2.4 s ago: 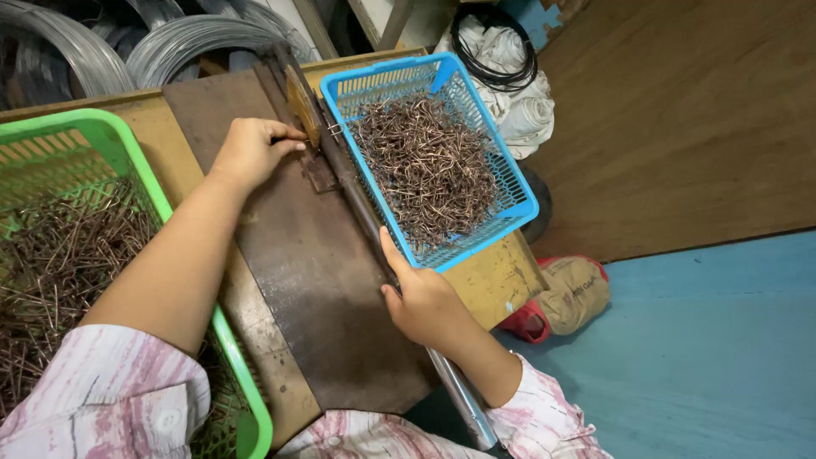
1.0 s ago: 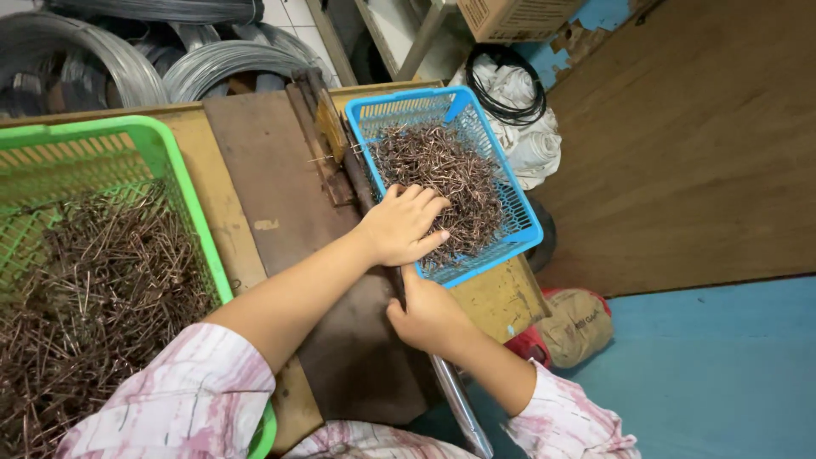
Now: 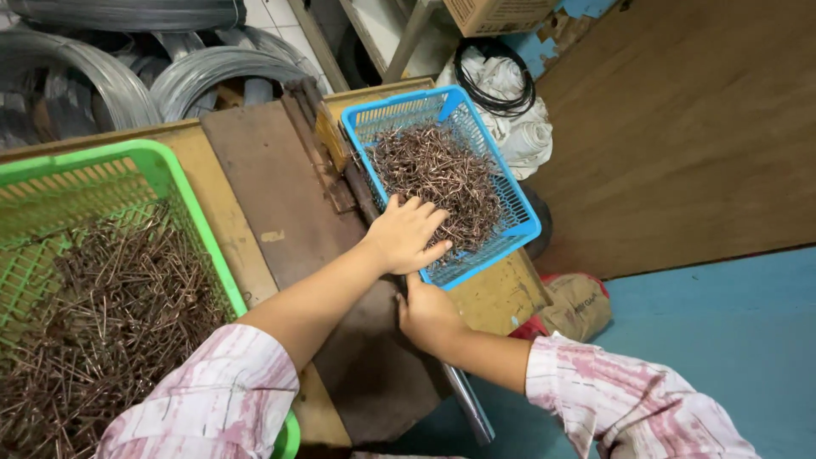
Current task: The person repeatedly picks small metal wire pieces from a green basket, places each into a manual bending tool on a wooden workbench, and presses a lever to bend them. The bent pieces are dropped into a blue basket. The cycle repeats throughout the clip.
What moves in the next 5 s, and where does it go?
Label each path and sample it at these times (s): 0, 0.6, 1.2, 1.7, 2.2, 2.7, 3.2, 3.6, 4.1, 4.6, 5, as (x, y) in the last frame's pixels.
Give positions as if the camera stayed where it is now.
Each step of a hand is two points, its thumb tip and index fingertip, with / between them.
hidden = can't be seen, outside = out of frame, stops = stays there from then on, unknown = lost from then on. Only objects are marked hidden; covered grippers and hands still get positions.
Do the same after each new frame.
left hand: (448, 246)/(443, 215) (447, 247)/(444, 214) (444, 249)/(443, 215) (444, 250)/(441, 216) (446, 254)/(444, 217) (442, 253)/(440, 221) (323, 168)/(301, 132) (308, 174)/(306, 169) (314, 173)/(311, 165) stops
right hand: (397, 299)/(410, 287) (398, 295)/(408, 289) (400, 296)/(408, 289) (393, 299)/(404, 283) (391, 294)/(405, 285) (391, 294)/(407, 286) (392, 307)/(402, 249) (399, 306)/(398, 251) stops

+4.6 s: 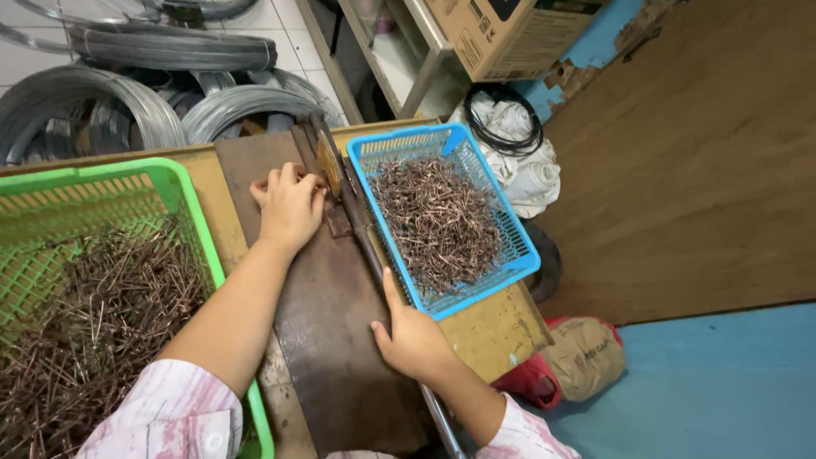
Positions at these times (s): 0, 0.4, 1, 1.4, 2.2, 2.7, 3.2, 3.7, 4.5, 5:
metal bending lever: (381, 283) (380, 280) (380, 266) (385, 288) (384, 290) (385, 284) (384, 292) (386, 286) (393, 263) (387, 268)
small copper wire piece: hidden hidden (338, 219) (341, 216) (364, 229) hidden hidden hidden hidden hidden
left hand: (320, 195)/(317, 188) (321, 191)/(317, 189) (322, 219)/(321, 217) (326, 228)/(325, 231) (353, 249)/(345, 223) (369, 272)/(360, 192) (335, 351)/(326, 298) (217, 330)/(176, 282) (181, 344)/(155, 304) (156, 331)/(160, 308)
right hand: (377, 328)/(388, 271) (387, 331)/(388, 270) (391, 322)/(385, 258) (388, 333)/(396, 273) (380, 336)/(391, 277) (380, 333)/(393, 274) (386, 335)/(398, 277) (387, 325)/(393, 271) (398, 302)/(403, 250) (392, 306)/(397, 253)

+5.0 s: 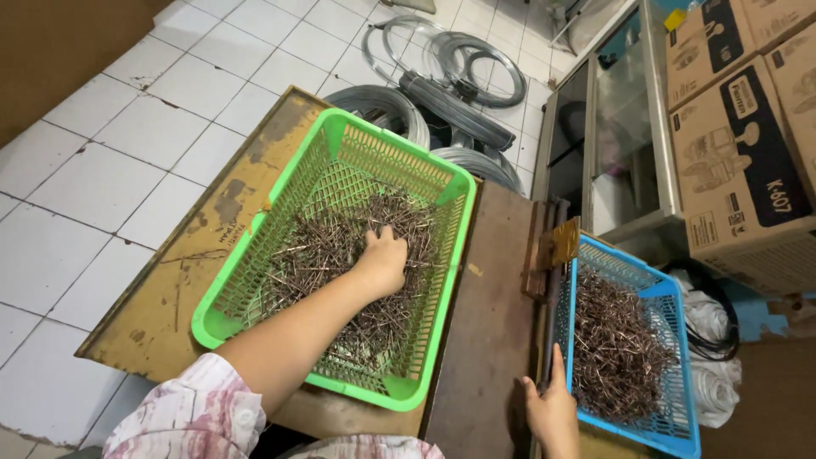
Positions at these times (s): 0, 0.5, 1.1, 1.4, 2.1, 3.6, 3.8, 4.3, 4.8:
left hand: (388, 272)/(396, 261) (388, 259)/(398, 242) (376, 251)/(386, 233) (377, 250)/(388, 229) (408, 239)/(408, 237) (399, 247)/(404, 237) (396, 246)/(403, 234) (393, 239)/(397, 228) (395, 239)/(396, 228)

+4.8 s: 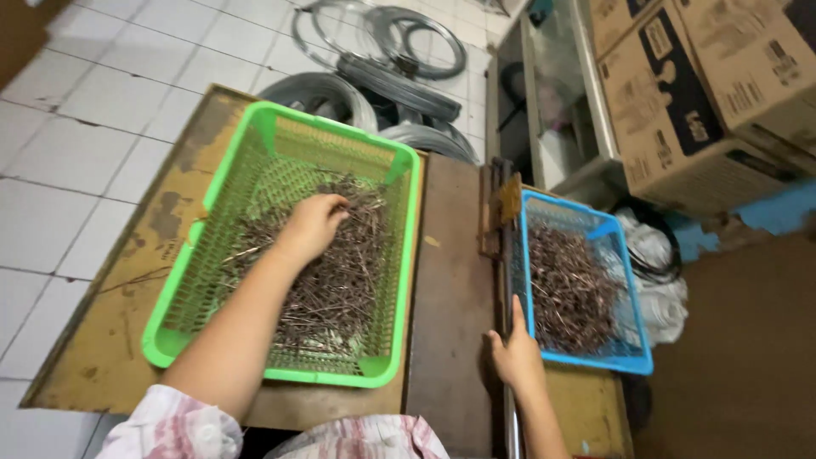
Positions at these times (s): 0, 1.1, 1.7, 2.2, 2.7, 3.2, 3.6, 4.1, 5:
small copper wire piece: hidden (460, 220) (466, 225) (477, 226) (486, 228) (490, 226) (490, 226) (487, 227) (494, 223)
left hand: (343, 217)/(343, 205) (440, 224)/(449, 221) (452, 227)/(458, 222) (465, 229)/(474, 225) (471, 229)/(480, 224) (475, 230)/(483, 225) (476, 231)/(482, 225) (474, 232)/(481, 223) (560, 304)/(563, 288)
right hand: (495, 338)/(520, 298) (495, 349)/(515, 304) (510, 343)/(525, 299) (506, 343)/(522, 299) (504, 341)/(519, 298) (507, 341)/(521, 298) (508, 342)/(522, 298) (501, 345)/(519, 302) (502, 343)/(512, 314)

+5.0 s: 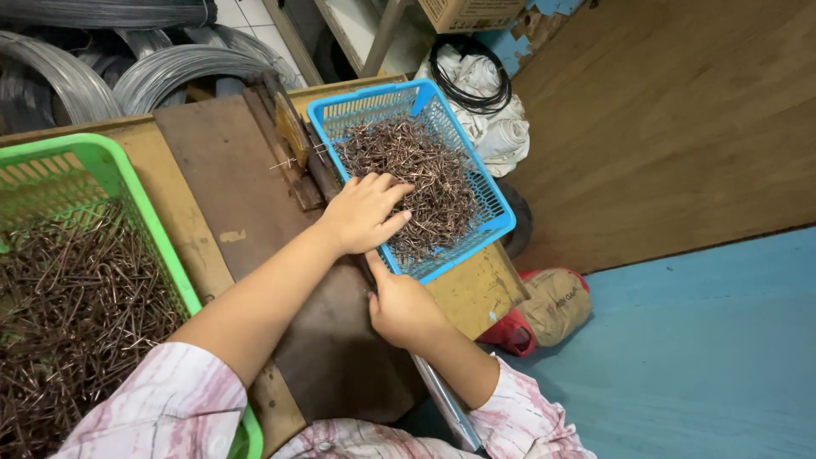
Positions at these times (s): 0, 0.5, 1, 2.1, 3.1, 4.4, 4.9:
left hand: (409, 216)/(408, 190) (407, 218)/(405, 198) (404, 214)/(403, 197) (403, 220)/(404, 193) (403, 224)/(406, 183) (275, 157)/(270, 162) (274, 162)/(268, 161)

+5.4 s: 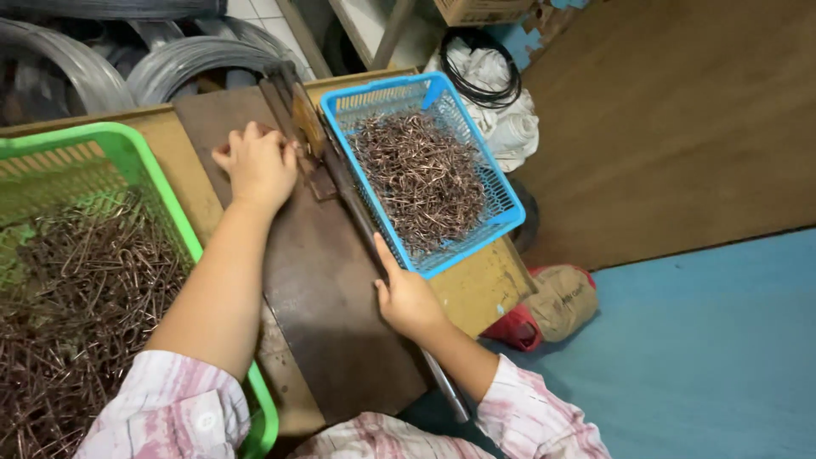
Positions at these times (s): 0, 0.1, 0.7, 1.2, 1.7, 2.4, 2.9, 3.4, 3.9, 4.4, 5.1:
metal bending lever: (371, 249) (370, 248) (368, 248) (370, 248) (385, 233) (372, 249) stops
small copper wire piece: hidden hidden hidden hidden (320, 178) (345, 186) (367, 188) (367, 183) (362, 168) hidden hidden
left hand: (289, 151)/(284, 150) (291, 148)/(283, 147) (296, 151)/(289, 147) (294, 153)/(291, 151) (302, 180)/(301, 175) (329, 207)/(330, 197) (365, 218)/(362, 203) (370, 221)/(361, 206) (364, 214)/(356, 202) (336, 231)/(322, 229) (389, 235)/(343, 156)
right hand: (379, 288)/(377, 237) (380, 287)/(378, 236) (379, 292)/(377, 236) (381, 291)/(375, 235) (395, 285)/(385, 220) (384, 295)/(379, 240) (387, 292)/(381, 239) (389, 291)/(384, 238) (390, 291)/(384, 237) (385, 291)/(377, 238) (384, 293)/(387, 240)

